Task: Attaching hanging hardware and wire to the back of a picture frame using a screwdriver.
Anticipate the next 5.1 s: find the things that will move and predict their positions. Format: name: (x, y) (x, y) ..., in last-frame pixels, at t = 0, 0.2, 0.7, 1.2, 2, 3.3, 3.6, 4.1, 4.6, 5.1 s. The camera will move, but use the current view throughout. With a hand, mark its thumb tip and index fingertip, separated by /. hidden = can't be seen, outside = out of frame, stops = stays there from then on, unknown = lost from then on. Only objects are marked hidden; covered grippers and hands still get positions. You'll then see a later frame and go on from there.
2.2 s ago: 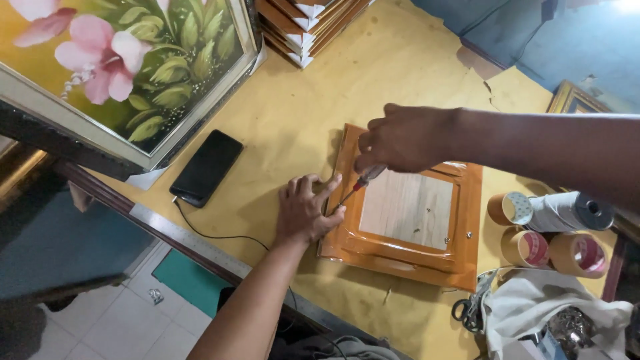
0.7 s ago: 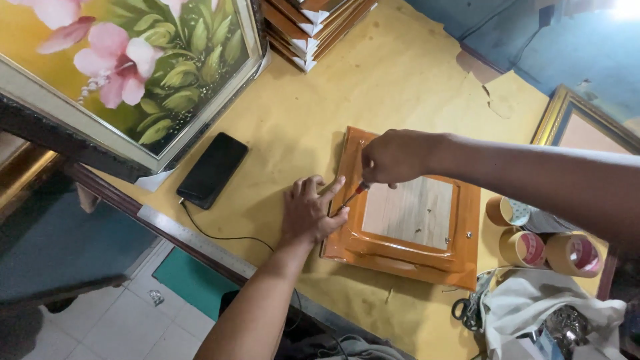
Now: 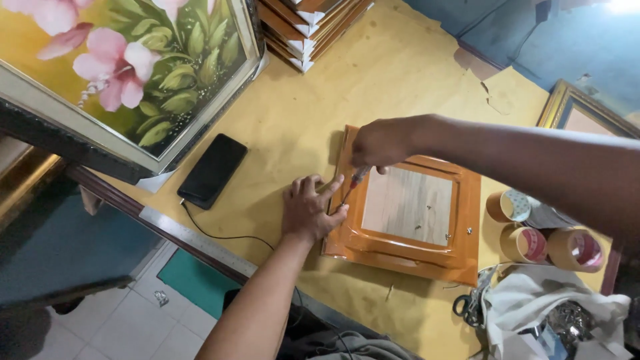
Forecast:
red and clear handled screwdriver: (355, 181) (360, 183) (353, 181) (352, 189) (358, 184) (357, 182) (350, 184) (363, 191) (393, 236) (393, 241)
left hand: (341, 209)/(341, 180) (342, 209)/(341, 180) (341, 207)/(341, 180) (341, 209)/(340, 180) (342, 208)/(340, 179) (342, 208)/(340, 179) (341, 209)/(340, 180) (343, 206)/(340, 178) (339, 217)/(338, 196) (337, 208)/(334, 209)
right hand: (352, 164)/(365, 170) (381, 161)/(373, 165) (360, 175)/(351, 172) (382, 157)/(361, 178) (391, 162)/(379, 162) (387, 168)/(365, 171) (369, 176)/(356, 186) (369, 185)/(371, 187) (391, 259)/(393, 250) (384, 261)/(393, 254)

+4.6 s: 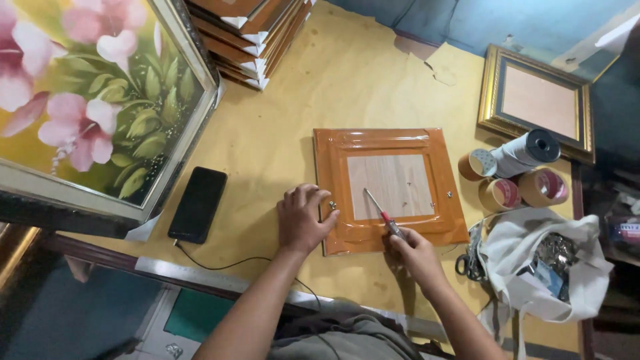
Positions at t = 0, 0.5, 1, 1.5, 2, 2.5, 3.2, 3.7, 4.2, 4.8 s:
red and clear handled screwdriver: (386, 217) (390, 223) (394, 226) (390, 227) (417, 279) (423, 267) stops
white hanging cord: hidden hidden hidden hidden hidden hidden (502, 247) (518, 270) (549, 253) (630, 176)
left hand: (333, 215)/(327, 195) (329, 206)/(327, 208) (331, 220)/(333, 199) (338, 210)/(335, 211) (330, 198)/(330, 195) (421, 255)/(423, 229) (435, 238)/(431, 229) (529, 282)/(522, 268) (546, 247)/(522, 248) (600, 190)/(591, 202)
right hand: (390, 240)/(390, 231) (385, 243)/(391, 234) (384, 250)/(397, 239) (393, 256)/(402, 241) (447, 299)/(448, 288) (475, 259)/(475, 243) (510, 252)/(503, 249) (516, 269)/(511, 270) (554, 260)/(557, 252) outside

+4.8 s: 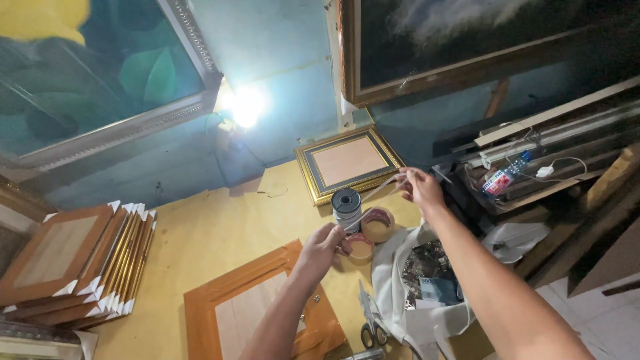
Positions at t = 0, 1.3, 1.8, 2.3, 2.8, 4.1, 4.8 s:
white hanging cord: (376, 193) (276, 189) (230, 202) (264, 310) (247, 334) (223, 167) (249, 319)
left hand: (341, 229)/(347, 238) (246, 202)/(259, 206) (156, 251)/(170, 266) (168, 335)/(171, 343) (231, 262)/(249, 245) (156, 94)/(166, 96) (180, 326)/(179, 325)
right hand: (410, 172)/(400, 168) (301, 194)/(304, 190) (307, 146)/(300, 144) (354, 276)/(354, 272) (299, 258)/(299, 254) (261, 189)/(253, 196) (317, 296)/(319, 296)

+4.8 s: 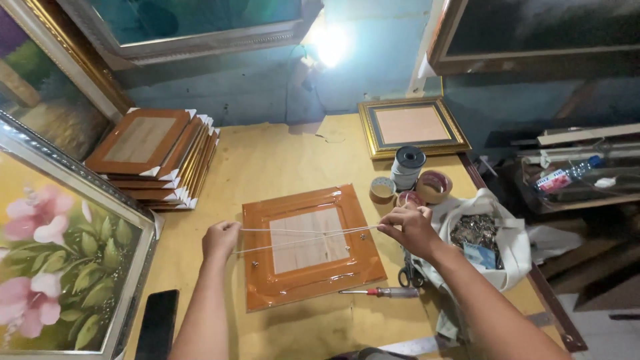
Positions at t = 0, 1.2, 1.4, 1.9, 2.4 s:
white hanging cord: (309, 234) (285, 252) (279, 253) (308, 241) (289, 253)
left hand: (245, 226)/(241, 227) (333, 227)/(339, 234) (327, 230)/(333, 237) (240, 252)/(238, 258) (345, 227)/(350, 222)
right hand: (380, 226)/(381, 228) (357, 228)/(349, 214) (351, 230)/(348, 227) (381, 233)/(378, 233) (359, 244)/(357, 242)

